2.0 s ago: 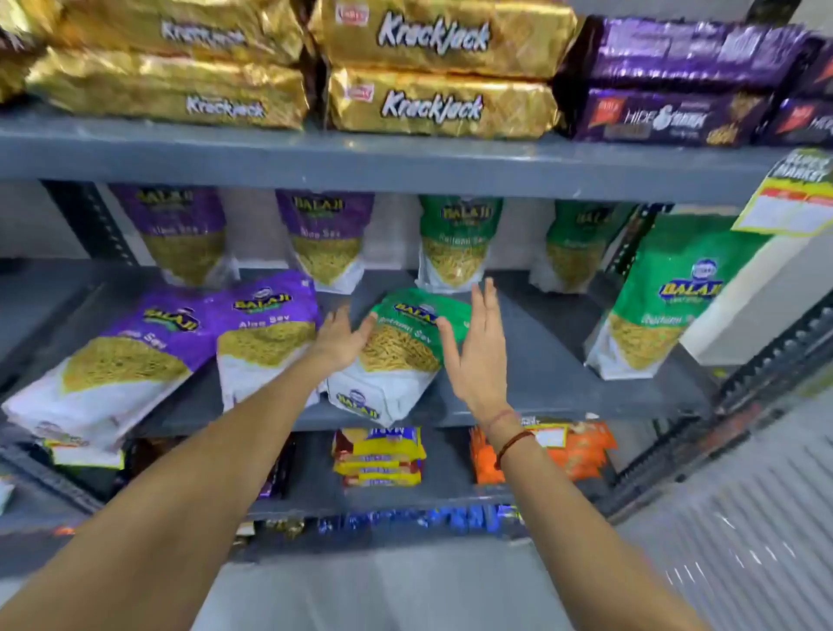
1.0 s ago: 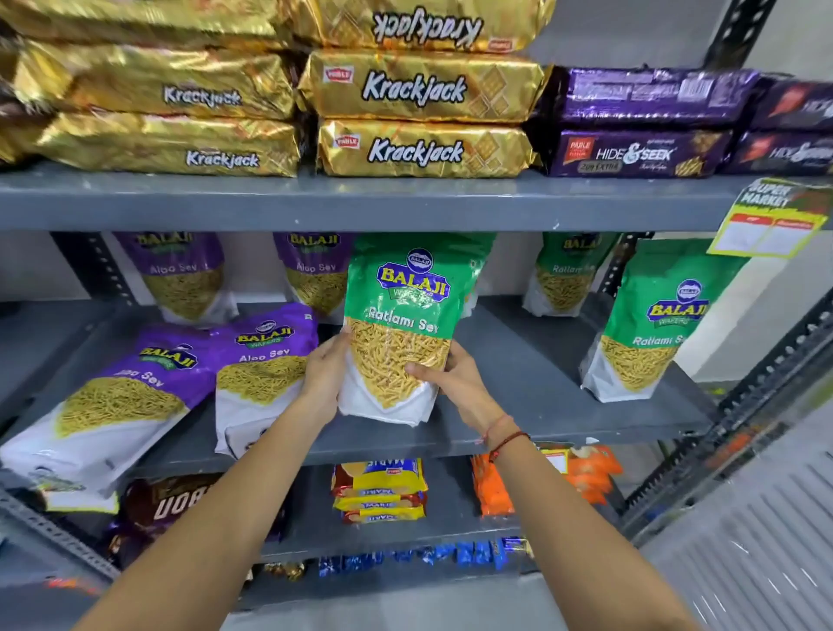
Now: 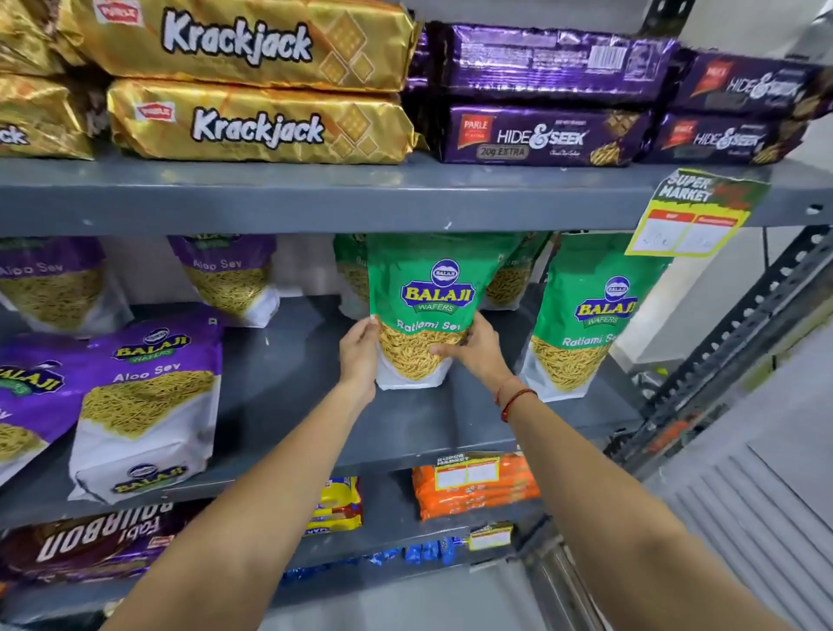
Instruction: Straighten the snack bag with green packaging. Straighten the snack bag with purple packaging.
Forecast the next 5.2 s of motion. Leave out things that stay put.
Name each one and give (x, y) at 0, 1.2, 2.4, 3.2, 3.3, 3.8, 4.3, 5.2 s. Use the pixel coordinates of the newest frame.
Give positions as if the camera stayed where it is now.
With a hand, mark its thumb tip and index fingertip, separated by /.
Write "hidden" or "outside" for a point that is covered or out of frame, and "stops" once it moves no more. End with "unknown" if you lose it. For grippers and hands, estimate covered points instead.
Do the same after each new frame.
green Balaji Ratlami Sev bag: (428, 314) (446, 312) stops
purple Balaji Aloo Sev bag: (150, 399) (138, 402) (231, 344) stops
purple Balaji Aloo Sev bag: (26, 406) (26, 406) (26, 406) outside outside (14, 434) outside outside
left hand: (376, 322)/(389, 324) (114, 423)/(114, 439) (227, 427)/(204, 394) (62, 418)/(45, 389) outside outside outside outside
right hand: (429, 352)/(445, 319) (156, 410)/(187, 421) (267, 417)/(291, 374) (150, 424)/(165, 418) (98, 432)/(115, 424) outside outside (5, 426)/(45, 374)

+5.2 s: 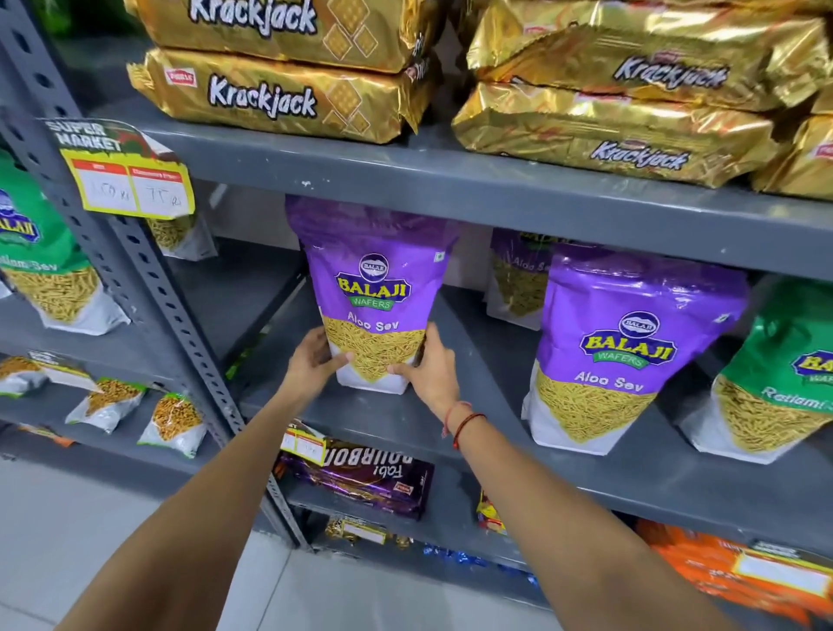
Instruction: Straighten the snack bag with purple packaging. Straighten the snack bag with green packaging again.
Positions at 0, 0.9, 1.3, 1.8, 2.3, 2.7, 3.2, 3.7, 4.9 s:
green Balaji Ratlami Sev bag: (778, 377) (778, 377) (778, 377) (778, 377) (778, 377) (778, 377) (778, 377) (778, 377) (747, 374)
purple Balaji Aloo Sev bag: (622, 354) (622, 354) (622, 354) (622, 354) (619, 358) (580, 354) (559, 349) stops
purple Balaji Aloo Sev bag: (372, 297) (350, 296) (349, 301) stops
left hand: (352, 357)/(340, 333) (334, 382)/(322, 352) (333, 389)/(320, 359) (325, 399)/(305, 376) (550, 444)/(524, 392) (522, 431)/(502, 390) (505, 426)/(490, 388) (501, 435)/(473, 415) (708, 452)/(682, 409)
right hand: (387, 368)/(411, 333) (366, 387)/(390, 359) (367, 392)/(390, 367) (422, 417)/(444, 391) (579, 437)/(621, 396) (548, 437)/(583, 407) (532, 430)/(562, 405) (574, 435)/(606, 409) (756, 450)/(778, 433)

